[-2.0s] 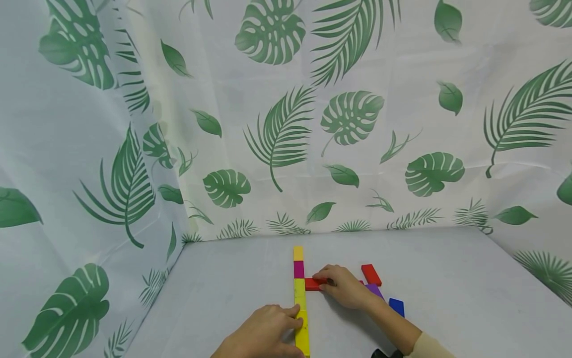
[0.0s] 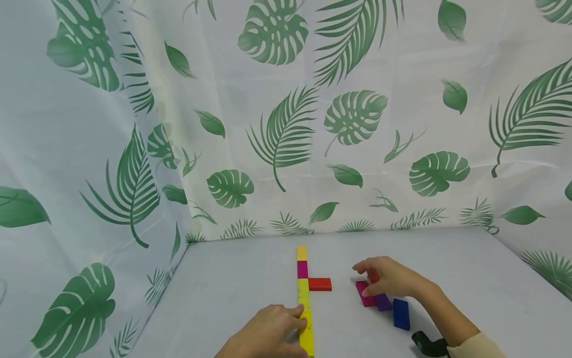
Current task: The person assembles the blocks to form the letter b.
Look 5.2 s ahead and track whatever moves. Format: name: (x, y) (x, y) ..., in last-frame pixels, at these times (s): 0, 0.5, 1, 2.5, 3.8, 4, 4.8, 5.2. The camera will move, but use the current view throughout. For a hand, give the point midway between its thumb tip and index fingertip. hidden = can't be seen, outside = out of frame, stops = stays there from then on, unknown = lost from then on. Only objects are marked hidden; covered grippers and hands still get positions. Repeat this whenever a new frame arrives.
magenta block: (366, 294) (365, 294) (360, 292) (351, 292) (345, 292) stops
right hand: (366, 282) (369, 290) (366, 292) (355, 292) stops

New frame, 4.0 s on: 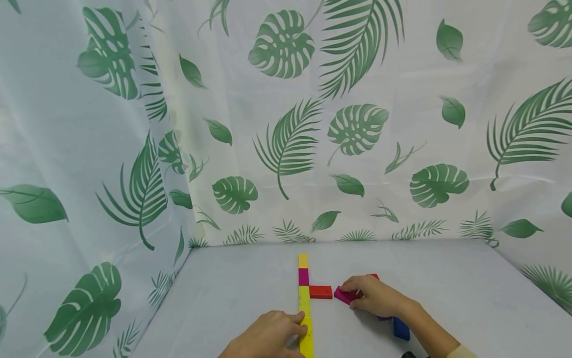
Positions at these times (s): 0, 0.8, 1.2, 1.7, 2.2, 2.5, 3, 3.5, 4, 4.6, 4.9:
purple block: (384, 317) (384, 317) (384, 317) (384, 317) (384, 317) (384, 317) (384, 317) (384, 317) (384, 317) (379, 306) (377, 307)
right hand: (353, 299) (353, 300) (351, 300) (351, 300) (351, 300) (351, 299) (354, 297) (373, 288) (381, 301) (383, 305) (380, 306)

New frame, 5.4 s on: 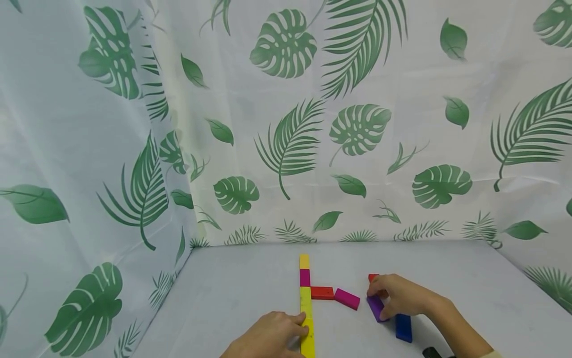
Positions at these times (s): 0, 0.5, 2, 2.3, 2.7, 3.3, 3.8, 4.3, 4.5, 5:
purple block: (377, 308) (375, 310) (369, 318) stops
right hand: (381, 307) (380, 309) (380, 318) (379, 318) stops

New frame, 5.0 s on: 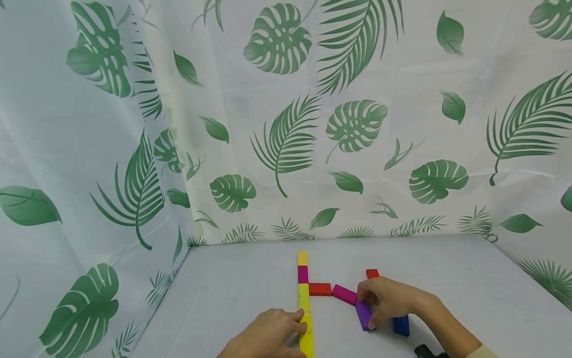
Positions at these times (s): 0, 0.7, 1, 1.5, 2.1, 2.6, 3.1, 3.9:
red block: (373, 273) (373, 273) (373, 273) (373, 273) (373, 273) (375, 280) (375, 286) (375, 290)
right hand: (373, 314) (366, 295) (366, 281) (370, 274) (377, 277) (378, 280) (380, 285) (379, 289)

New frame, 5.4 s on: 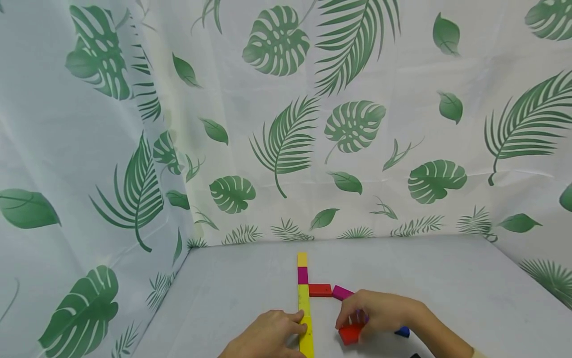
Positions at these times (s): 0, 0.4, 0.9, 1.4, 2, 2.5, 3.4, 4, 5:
red block: (352, 333) (352, 344) (354, 346) (355, 346) (356, 344) (357, 345) stops
right hand: (355, 331) (353, 343) (355, 347) (355, 347) (356, 345) (358, 345) (360, 345) (353, 314) (383, 303)

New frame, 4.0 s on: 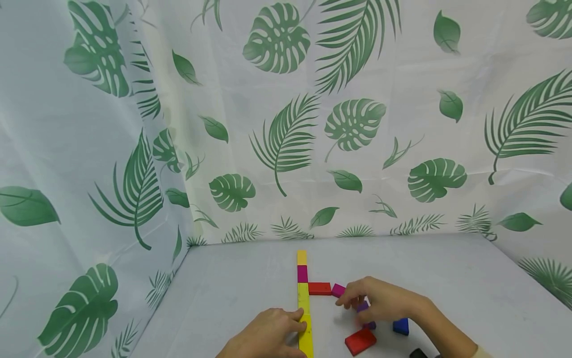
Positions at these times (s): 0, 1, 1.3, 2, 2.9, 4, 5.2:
blue block: (400, 325) (400, 325) (400, 325) (400, 325) (393, 317) (379, 299) (343, 286)
right hand: (353, 312) (382, 301) (388, 301) (403, 311) (402, 312) (386, 299) (344, 284)

